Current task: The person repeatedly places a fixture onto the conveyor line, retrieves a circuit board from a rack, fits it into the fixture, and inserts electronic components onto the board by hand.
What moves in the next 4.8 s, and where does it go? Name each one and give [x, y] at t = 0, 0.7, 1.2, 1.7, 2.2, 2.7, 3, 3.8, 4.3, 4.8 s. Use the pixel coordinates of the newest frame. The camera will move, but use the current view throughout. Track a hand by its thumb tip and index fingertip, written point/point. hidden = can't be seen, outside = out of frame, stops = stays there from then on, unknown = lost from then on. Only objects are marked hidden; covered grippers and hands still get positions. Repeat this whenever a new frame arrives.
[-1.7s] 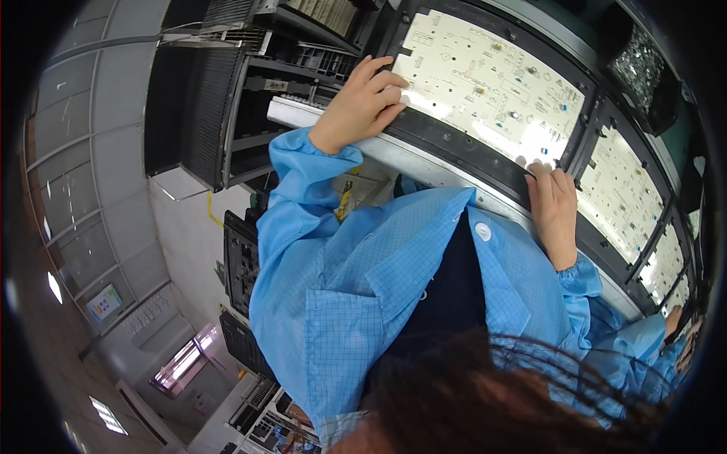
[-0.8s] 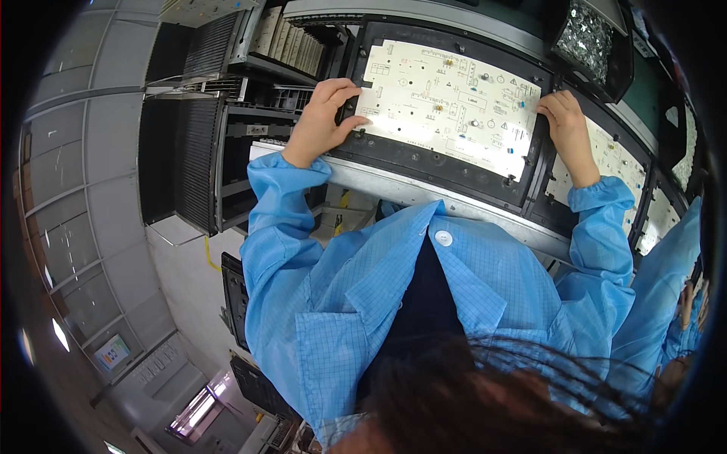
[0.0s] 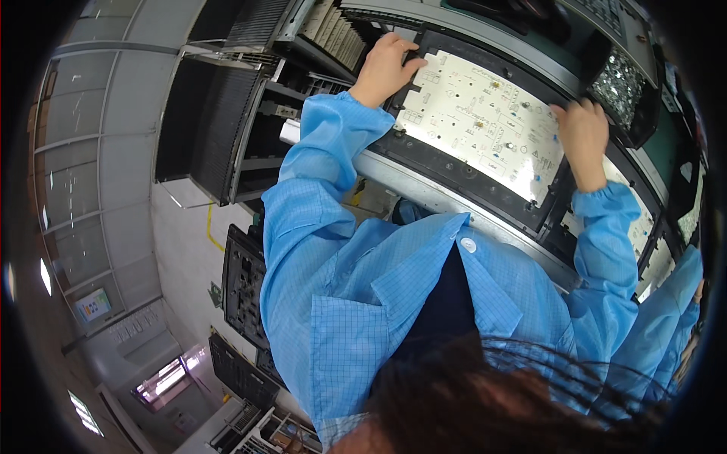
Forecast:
small silver metal component: hidden hidden [603, 82] [587, 106] [559, 128] [561, 165] hidden hidden hidden hidden
left hand: [421, 64]/[414, 50] [399, 48]/[402, 42] [389, 46]/[392, 39] [395, 50]/[396, 46] [412, 72]/[413, 56] [510, 103]/[518, 94] [531, 125]/[534, 122] [540, 110]/[538, 105] [547, 112]/[544, 105] [554, 114]/[549, 106]
right hand: [558, 108]/[568, 110] [556, 64]/[555, 59] [600, 77]/[605, 76] [590, 93]/[589, 88] [564, 127]/[561, 122] [569, 164]/[566, 160] [572, 169]/[570, 159] [552, 194]/[549, 187] [565, 199]/[563, 192] [570, 194]/[570, 186]

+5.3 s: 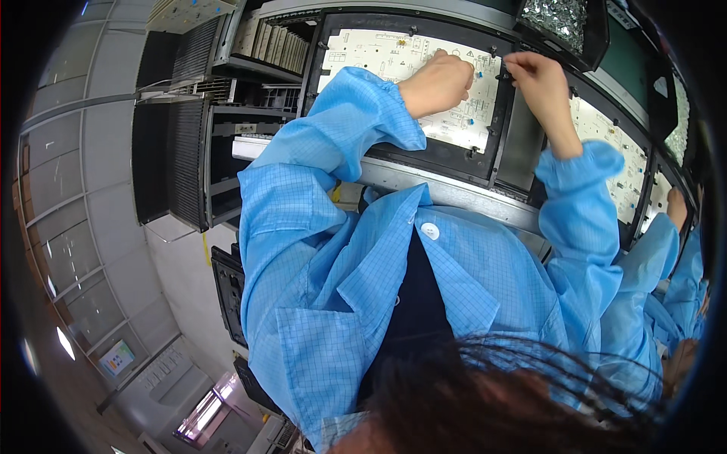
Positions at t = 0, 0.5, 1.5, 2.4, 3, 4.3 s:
left hand: [464, 92]/[463, 85] [436, 62]/[439, 57] [474, 53]/[475, 52] [462, 72]/[465, 66] [456, 78]/[456, 75] [453, 85]/[453, 79]
right hand: [509, 65]/[507, 57] [499, 56]/[508, 41] [493, 100]/[496, 98] [504, 60]/[506, 55] [499, 59]/[502, 52] [468, 91]/[468, 85]

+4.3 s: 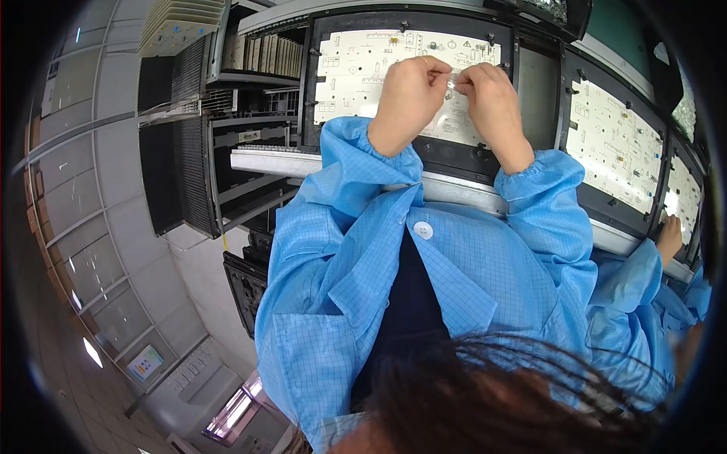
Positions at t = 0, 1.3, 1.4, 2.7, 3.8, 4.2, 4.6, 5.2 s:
left hand: [447, 77]/[446, 71] [452, 86]/[452, 78] [454, 87]/[455, 79] [469, 95]/[474, 90] [455, 90]/[456, 84] [451, 92]/[456, 85] [442, 72]/[449, 66] [396, 12]/outside
right hand: [465, 82]/[464, 76] [494, 95]/[496, 91] [495, 96]/[497, 91] [523, 88]/[524, 83] [501, 100]/[504, 96] [505, 99]/[508, 96] [488, 75]/[489, 68] [474, 51]/[478, 48]

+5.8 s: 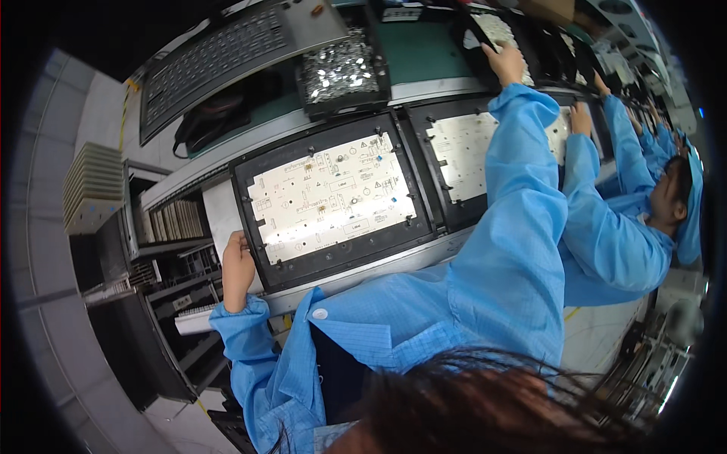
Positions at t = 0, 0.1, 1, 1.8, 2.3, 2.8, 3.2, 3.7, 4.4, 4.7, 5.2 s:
black fixture tray: [334, 202] [332, 200] [328, 206] [305, 212] stops
white circuit board: [332, 196] [332, 194] [331, 198] [315, 202] stops
small white connector: hidden hidden [499, 49] [376, 153] [377, 157] [371, 158] hidden hidden hidden hidden hidden
left hand: [241, 251]/[249, 233] [243, 250]/[250, 232] [253, 240]/[260, 226] [200, 267]/[203, 256] stops
right hand: [486, 42]/[498, 41] [488, 37]/[495, 39] [498, 48]/[500, 44] [372, 153]/[379, 151] [371, 156]/[383, 156] [371, 159]/[383, 152] [407, 201]/[411, 192] [398, 204]/[399, 197] [395, 206]/[401, 197] [393, 204]/[398, 195] [394, 198]/[408, 191]

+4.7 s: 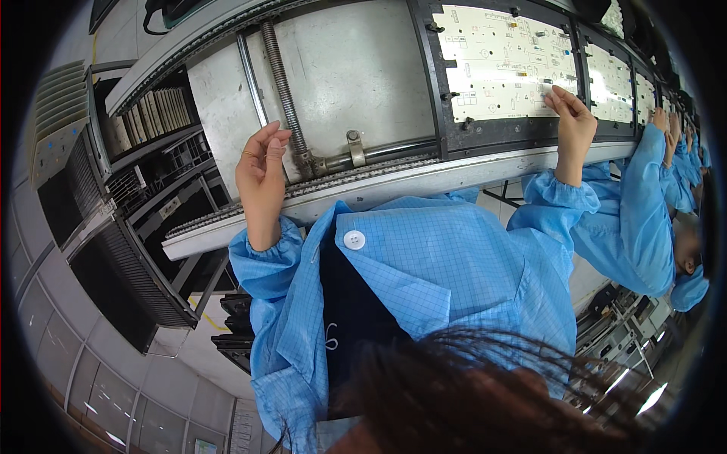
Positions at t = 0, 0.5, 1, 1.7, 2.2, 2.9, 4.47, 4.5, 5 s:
black fixture tray: [234, 355] [234, 355] [234, 355] [234, 355] [282, 330] [282, 374] [292, 102] stops
white circuit board: hidden hidden hidden hidden hidden hidden [49, 145] [49, 155] [64, 157]
left hand: [276, 138]/[278, 125] [276, 138]/[278, 125] [271, 130]/[272, 118] [272, 290]/[256, 285] [315, 381]/[318, 380] [317, 422]/[315, 421] [54, 118]/[43, 149] [54, 120]/[44, 150] unknown
right hand: [551, 94]/[553, 86] [549, 87]/[560, 86] [548, 80]/[557, 82] [469, 33]/[472, 22] [404, 85]/[395, 59] [289, 328]/[263, 329] [465, 89]/[468, 64] [468, 89]/[470, 65] [429, 84]/[405, 52]

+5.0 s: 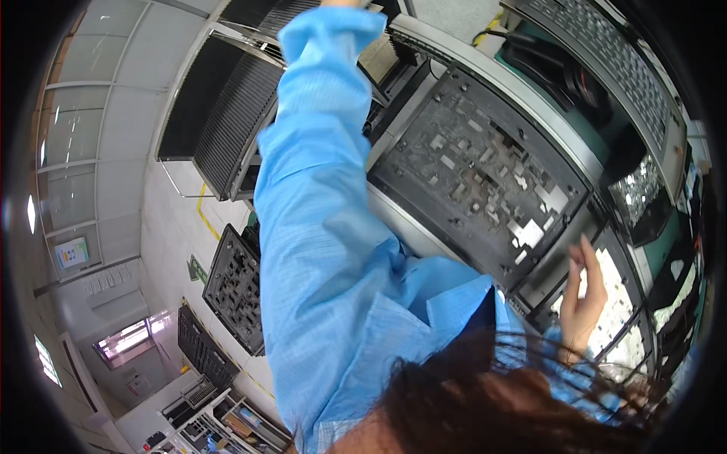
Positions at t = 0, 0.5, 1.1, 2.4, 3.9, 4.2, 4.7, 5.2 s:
white circuit board: outside [511, 136] [510, 166] [490, 174] [494, 182] stops
left hand: outside [427, 131]/[348, 30] [472, 78]/[478, 76] [410, 152]/[428, 138] [400, 152]/[411, 150] [406, 153]/[413, 151] [414, 148]/[415, 144] [440, 119]/[440, 96]
right hand: [574, 264]/[584, 235] [540, 175]/[550, 150] [575, 213]/[602, 183] [532, 256]/[506, 224] [458, 223]/[463, 210] [470, 225]/[485, 212] [520, 255]/[524, 262] [547, 250]/[554, 246]

